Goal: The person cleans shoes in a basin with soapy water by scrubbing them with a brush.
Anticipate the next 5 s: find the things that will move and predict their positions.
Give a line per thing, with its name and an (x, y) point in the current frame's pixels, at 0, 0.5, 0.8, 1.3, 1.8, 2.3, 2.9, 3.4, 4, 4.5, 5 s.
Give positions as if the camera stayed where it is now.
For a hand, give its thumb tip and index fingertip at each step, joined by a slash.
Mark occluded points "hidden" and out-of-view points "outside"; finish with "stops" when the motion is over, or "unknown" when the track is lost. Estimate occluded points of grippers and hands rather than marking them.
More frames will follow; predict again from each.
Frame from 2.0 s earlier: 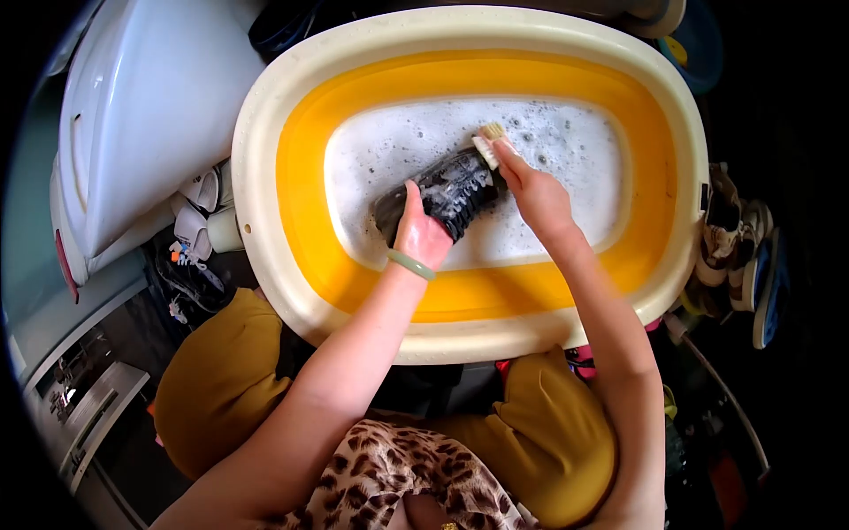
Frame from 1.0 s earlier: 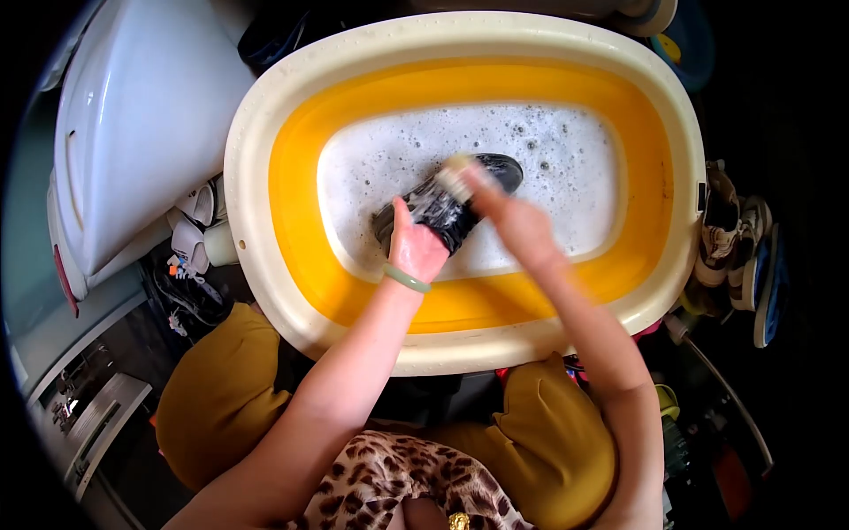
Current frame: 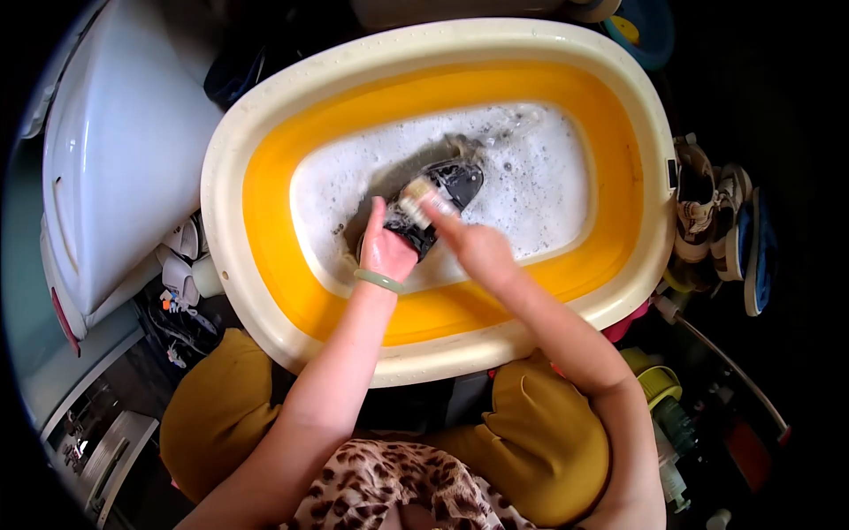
black lace-up shoe: (422, 215) (423, 209) (420, 209) (419, 210) (418, 211) (418, 212) (420, 215) (419, 215) (381, 185) (385, 192) (410, 197)
scrubbing brush: (424, 200) (460, 154) (474, 208) (466, 189) (440, 159) (439, 157) (471, 204) (525, 147) (499, 153) (500, 150) (481, 166)
right hand: (443, 206)/(427, 182) (465, 166)/(452, 142) (483, 209)/(465, 183) (476, 199)/(456, 176) (450, 170)/(432, 149) (450, 168)/(433, 145) (472, 205)/(455, 180) (514, 153)/(509, 133) (508, 151)/(499, 134) (504, 152)/(498, 136) (484, 183)/(479, 153)

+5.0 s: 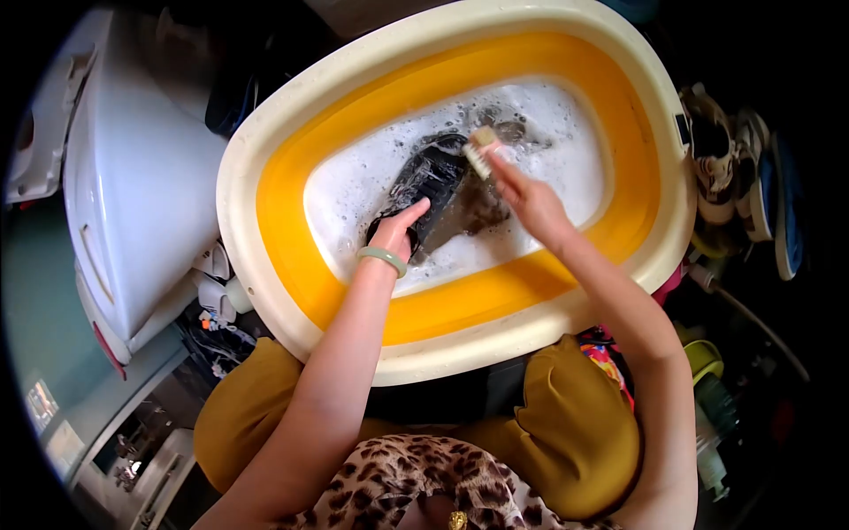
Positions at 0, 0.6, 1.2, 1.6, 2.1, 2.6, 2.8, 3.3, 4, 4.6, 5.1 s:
scrubbing brush: (484, 151) (462, 159) (430, 158) (429, 163) (423, 210) (565, 131) (443, 172) (421, 174) (407, 210) (433, 135) (415, 178)
left hand: (416, 182)/(416, 174) (408, 170)/(412, 165) (375, 165)/(413, 157) (376, 166)/(408, 155) (382, 171)/(414, 167) (368, 168)/(397, 153) (366, 168)/(399, 153) (367, 169)/(401, 157) (358, 171)/(399, 162) (359, 168)/(395, 147) (363, 171)/(402, 159)
right hand: (491, 167)/(481, 138) (452, 165)/(445, 137) (412, 181)/(412, 158) (417, 180)/(413, 156) (416, 218)/(408, 190) (521, 132)/(532, 115) (429, 188)/(430, 158) (420, 182)/(410, 161) (403, 217)/(395, 192) (421, 161)/(410, 139) (409, 191)/(400, 166)

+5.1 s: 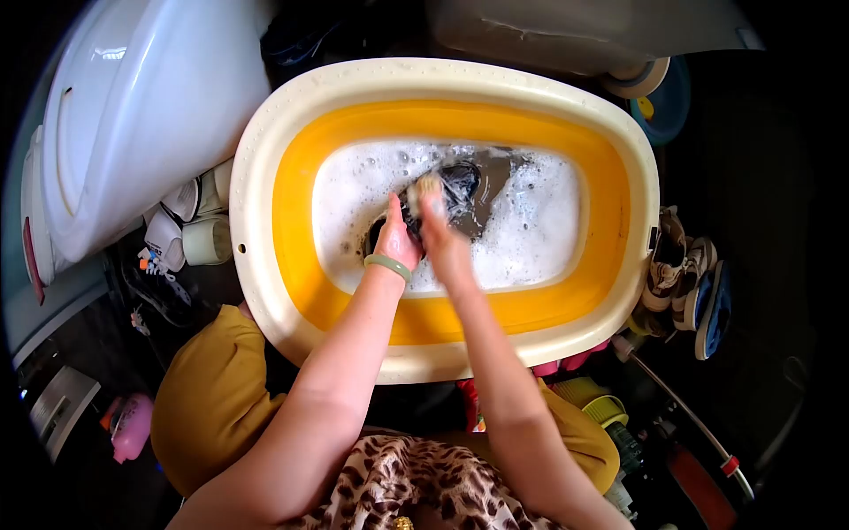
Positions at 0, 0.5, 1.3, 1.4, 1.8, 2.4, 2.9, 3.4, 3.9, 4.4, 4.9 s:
scrubbing brush: (427, 197) (419, 216) (423, 209) (455, 183) (458, 186) (415, 236) (521, 217) (396, 238) (419, 204) (457, 158) (518, 176)
left hand: (380, 170)/(415, 174) (380, 175)/(413, 178) (366, 178)/(406, 177) (367, 176)/(408, 172) (362, 173)/(410, 170) (346, 169)/(395, 169) (421, 219)/(405, 208) (375, 176)/(395, 183) (377, 173)/(400, 175) (377, 170)/(401, 171) (368, 177)/(399, 179)
right hand: (416, 206)/(417, 180) (415, 219)/(413, 192) (424, 212)/(420, 189) (439, 191)/(437, 170) (440, 198)/(441, 174) (411, 240)/(411, 213) (480, 212)/(502, 192) (406, 247)/(403, 219) (412, 223)/(407, 196) (434, 186)/(425, 164) (487, 184)/(503, 162)

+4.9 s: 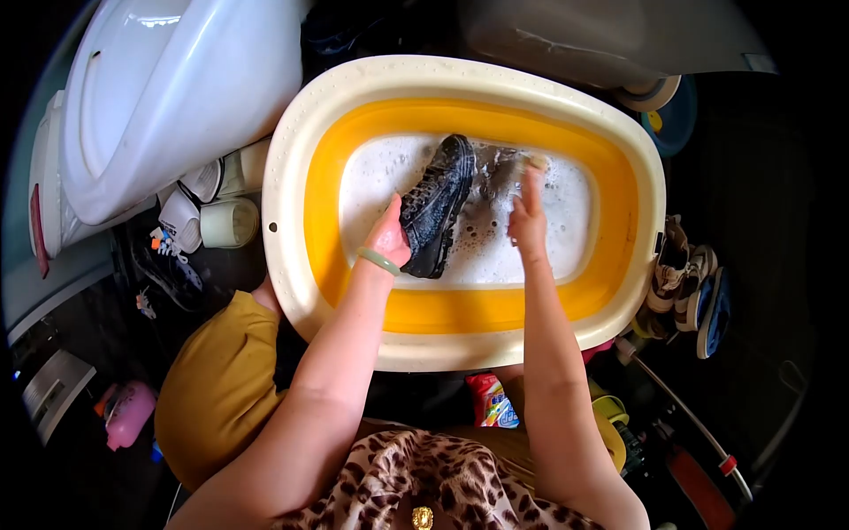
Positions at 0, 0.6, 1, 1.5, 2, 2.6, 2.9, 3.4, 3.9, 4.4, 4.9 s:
black lace-up shoe: (434, 208) (437, 208) (443, 210) (441, 208) (442, 203) (437, 206) (433, 199) (424, 207) (416, 208) (419, 202) (423, 203)
scrubbing brush: (532, 178) (508, 192) (458, 162) (439, 186) (428, 233) (500, 215) (425, 228) (434, 194) (427, 172) (418, 215) (419, 247)
left hand: (390, 170)/(419, 174) (389, 167)/(423, 171) (402, 165)/(429, 168) (391, 166)/(424, 169) (387, 170)/(421, 177) (419, 185)/(425, 182) (408, 169)/(415, 173) (400, 167)/(408, 169) (388, 166)/(394, 171) (391, 168)/(393, 171) (384, 165)/(401, 169)
right hand: (502, 183)/(518, 163) (487, 207)/(505, 182) (447, 185)/(450, 167) (430, 209)/(430, 187) (424, 240)/(419, 216) (479, 218)/(490, 196) (428, 247)/(425, 221) (433, 218)/(424, 191) (433, 201)/(421, 178) (432, 237)/(413, 213) (441, 246)/(422, 224)

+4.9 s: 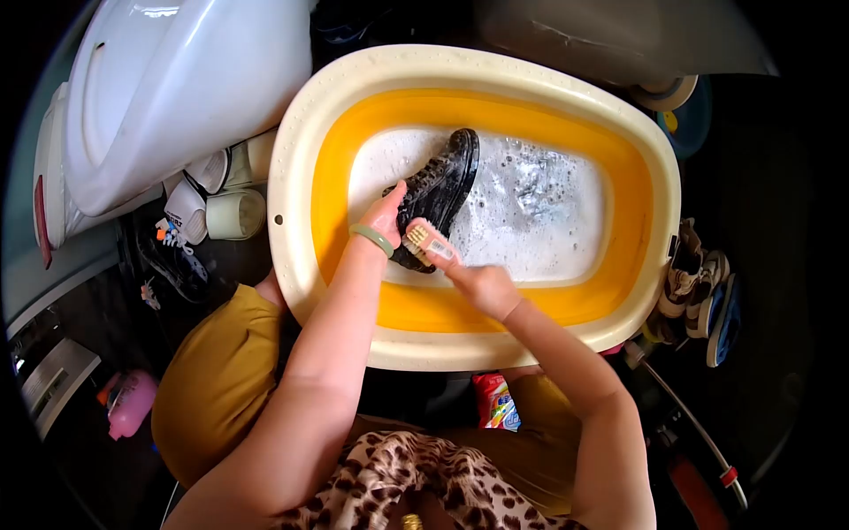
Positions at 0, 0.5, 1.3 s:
black lace-up shoe: (435, 199) (436, 222) (437, 215)
scrubbing brush: (430, 244) (557, 194) (499, 207)
left hand: (395, 159)/(413, 163) (415, 182)/(415, 192) (429, 190)/(417, 200)
right hand: (452, 244)/(433, 220) (533, 211)/(543, 183) (495, 221)/(491, 194)

